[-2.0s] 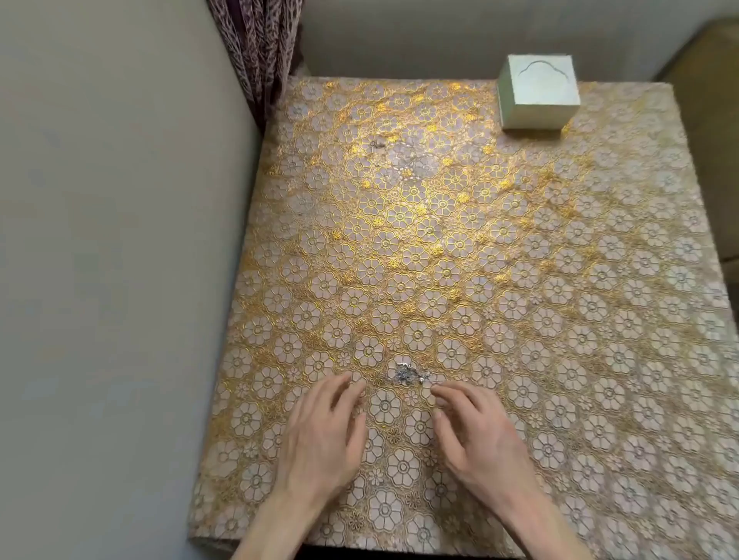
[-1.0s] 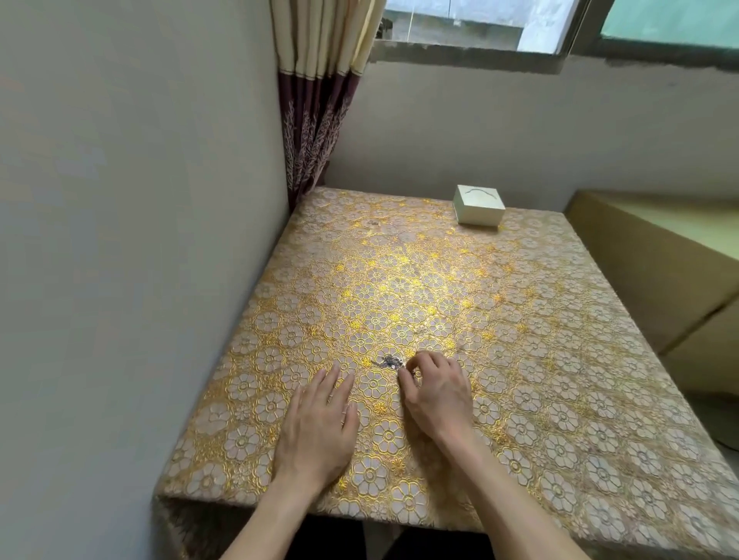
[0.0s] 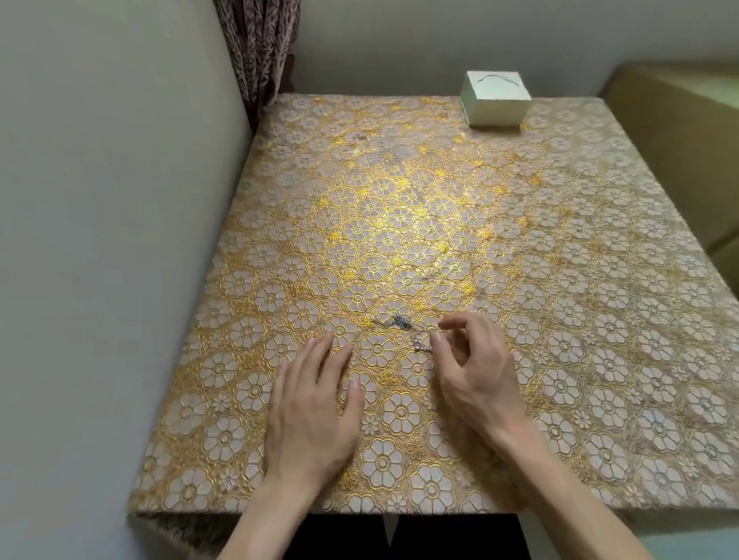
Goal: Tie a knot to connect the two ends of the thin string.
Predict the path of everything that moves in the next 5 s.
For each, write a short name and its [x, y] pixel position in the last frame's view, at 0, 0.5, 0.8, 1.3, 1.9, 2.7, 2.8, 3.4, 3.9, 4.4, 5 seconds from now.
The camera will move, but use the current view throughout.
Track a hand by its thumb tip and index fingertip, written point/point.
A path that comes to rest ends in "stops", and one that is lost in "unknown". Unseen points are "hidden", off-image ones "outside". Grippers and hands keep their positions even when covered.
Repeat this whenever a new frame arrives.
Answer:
thin silver chain with charms: [405, 327] [402, 325] [413, 341] [429, 361] [479, 370] [441, 415] [437, 424] [433, 432] [428, 430] [446, 402] [464, 344]
left hand: [358, 381]/[348, 341] [358, 382]/[347, 342] [358, 382]/[345, 341] [391, 356]/[381, 315] [439, 359]/[435, 362] [405, 392]/[404, 399] [406, 420]/[405, 428] [387, 454]/[375, 451] [432, 451]/[421, 443] [423, 403]/[421, 408] [430, 360]/[450, 341]
right hand: [435, 335]/[441, 327] [425, 340]/[429, 336] [460, 319]/[451, 320] [503, 322]/[487, 319] [556, 325]/[538, 324] [550, 402]/[538, 400] [535, 423]/[523, 420] [535, 455]/[536, 442] [425, 408]/[424, 390] [463, 367]/[461, 376] [505, 298]/[493, 296]

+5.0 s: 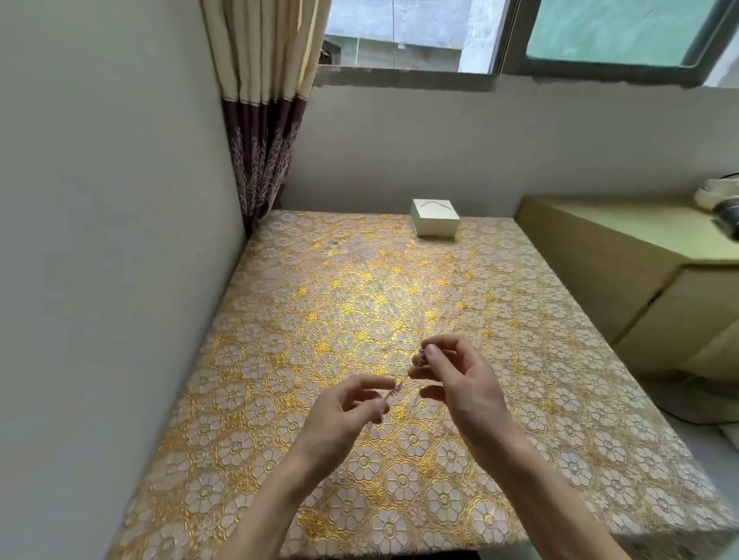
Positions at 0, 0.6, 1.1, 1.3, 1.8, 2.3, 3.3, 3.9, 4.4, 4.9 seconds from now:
thin silver chain with charms: [403, 382] [399, 406] [385, 407] [375, 384] [367, 385] [357, 388] stops
small fine strand of string: hidden hidden hidden [448, 354] [448, 419] [409, 481] [390, 459] [426, 457] [434, 451] [412, 447]
left hand: [382, 400]/[395, 384] [392, 400]/[393, 410] [376, 374]/[378, 382] [379, 342]/[379, 346] [370, 392]/[367, 388] [408, 482]/[410, 476] [386, 460]/[388, 456] [427, 447]/[417, 439] [412, 451]/[422, 475] [395, 433]/[401, 457]
right hand: [429, 347]/[421, 347] [447, 341]/[437, 337] [450, 345]/[444, 340] [449, 352]/[447, 344] [453, 425]/[451, 410] [410, 485]/[418, 465] [402, 465]/[397, 449] [427, 465]/[426, 463] [485, 429]/[481, 423] [513, 468]/[508, 458]

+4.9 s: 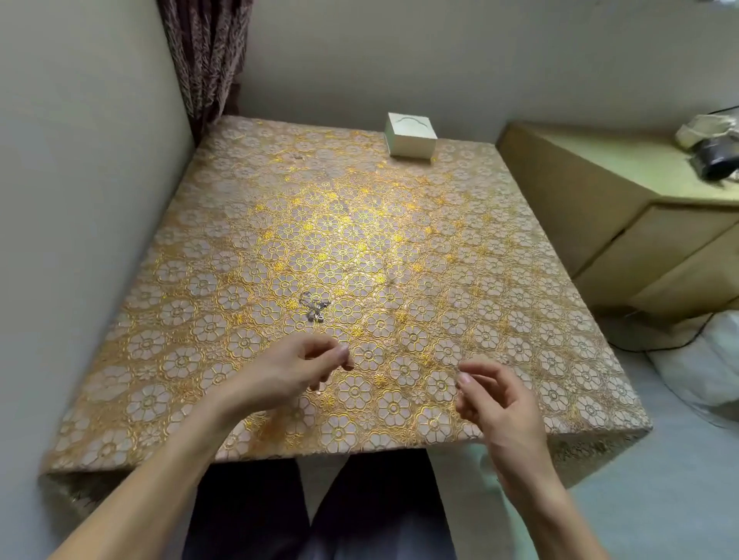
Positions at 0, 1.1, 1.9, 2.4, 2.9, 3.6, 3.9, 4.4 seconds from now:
thin silver chain with charms: [314, 307] [314, 307] [314, 307] [312, 307] [320, 299] [347, 307] [340, 324] [338, 344]
small fine strand of string: [364, 360] [431, 338] hidden hidden hidden hidden hidden hidden
left hand: [347, 347]/[352, 369] [433, 328]/[431, 331] [289, 348]/[278, 320] [285, 350]/[276, 321] [283, 344]/[278, 320] [336, 313]/[336, 314] [318, 310]/[321, 321] [294, 311]/[302, 323]
right hand: [460, 379]/[457, 370] [441, 424]/[451, 428] [350, 352]/[353, 336] [316, 314]/[320, 309] [328, 282]/[324, 287] [363, 293]/[356, 295] [369, 309]/[362, 306] [392, 318]/[383, 315]

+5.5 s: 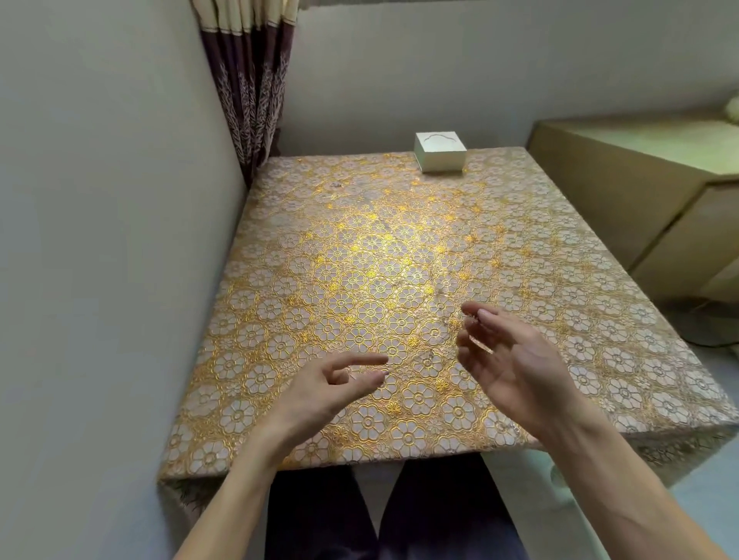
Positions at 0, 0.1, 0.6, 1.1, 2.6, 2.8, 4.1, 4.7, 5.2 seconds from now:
thin silver chain with charms: [431, 354] [426, 357] [424, 364] [396, 373] [393, 375] [395, 376] [369, 368] [384, 366] [391, 355]
left hand: [382, 371]/[388, 359] [383, 373]/[388, 368] [379, 371]/[376, 378] [358, 348]/[364, 362] [389, 333]/[386, 349] [386, 335]/[381, 350] [303, 341]/[309, 365] [330, 353]/[332, 376] [339, 362]/[347, 376]
right hand: [477, 313]/[457, 307] [475, 313]/[457, 309] [472, 317]/[454, 318] [445, 359]/[444, 352] [389, 347]/[388, 340] [395, 344]/[396, 344] [429, 379]/[427, 385] [446, 360]/[440, 362] [442, 341]/[435, 343]

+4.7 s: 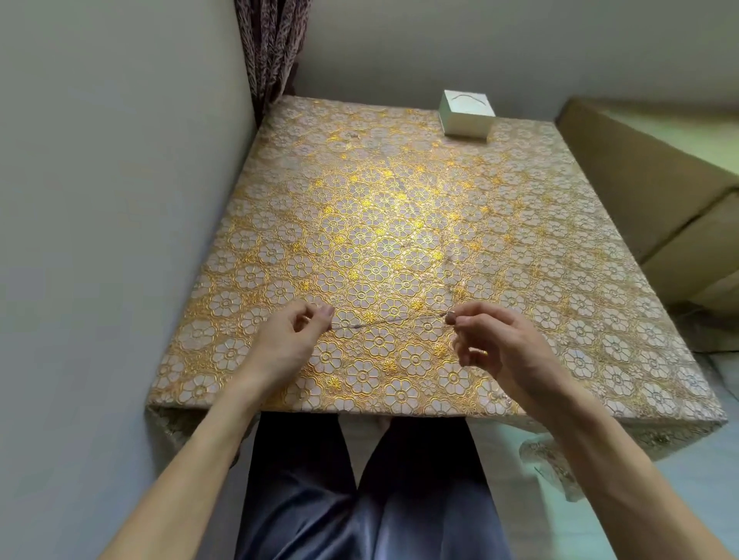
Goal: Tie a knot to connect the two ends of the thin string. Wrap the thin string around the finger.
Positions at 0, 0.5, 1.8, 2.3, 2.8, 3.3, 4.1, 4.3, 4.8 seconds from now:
thin silver chain with charms: [389, 321] [399, 310] [391, 311] [388, 327] [395, 331] [387, 334] [383, 356] [382, 361] [370, 367]
left hand: [333, 303]/[333, 326] [343, 312]/[349, 328] [330, 305]/[333, 306] [332, 308]/[333, 307] [330, 319]/[329, 323] [306, 314]/[310, 332] [311, 356]/[305, 358] [310, 365]/[304, 364] [317, 374]/[315, 364]
right hand: [454, 322]/[448, 324] [455, 302]/[446, 304] [464, 316]/[454, 302] [454, 337]/[451, 325] [465, 339]/[461, 324] [466, 337]/[459, 327] [453, 346]/[454, 340] [451, 347]/[449, 341] [423, 361]/[421, 349]

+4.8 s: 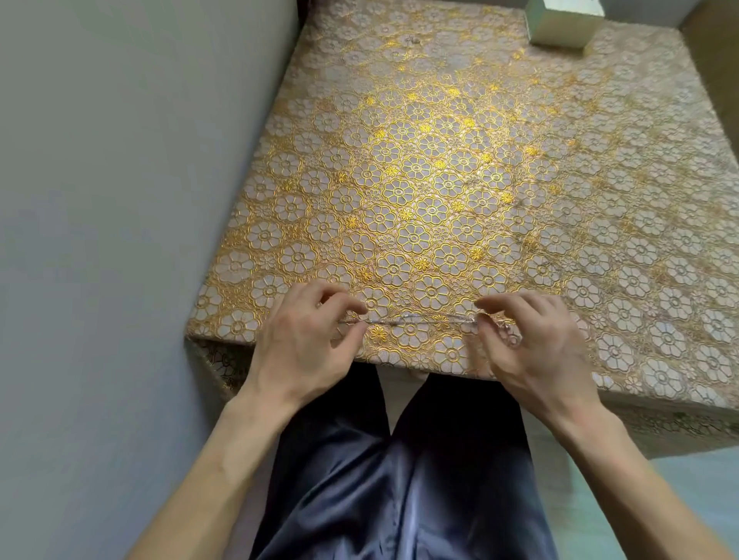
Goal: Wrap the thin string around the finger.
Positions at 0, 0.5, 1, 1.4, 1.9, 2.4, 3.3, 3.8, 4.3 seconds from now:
thin silver chain with charms: [420, 321] [394, 321] [401, 323] [402, 326] [402, 328] [401, 329] [405, 333] [404, 334] [406, 342]
left hand: [362, 323]/[360, 311] [388, 325]/[385, 311] [397, 325]/[395, 316] [397, 326]/[397, 318] [397, 326]/[397, 319] [395, 324]/[394, 323] [400, 328]/[402, 326] [401, 327]/[402, 326] [398, 339]/[393, 334]
right hand: [481, 320]/[480, 306] [402, 320]/[403, 315] [410, 318]/[412, 316] [413, 325]/[416, 319] [408, 327]/[412, 323] [408, 328]/[413, 325] [409, 331]/[414, 328] [409, 332]/[415, 328] [415, 336]/[421, 334]

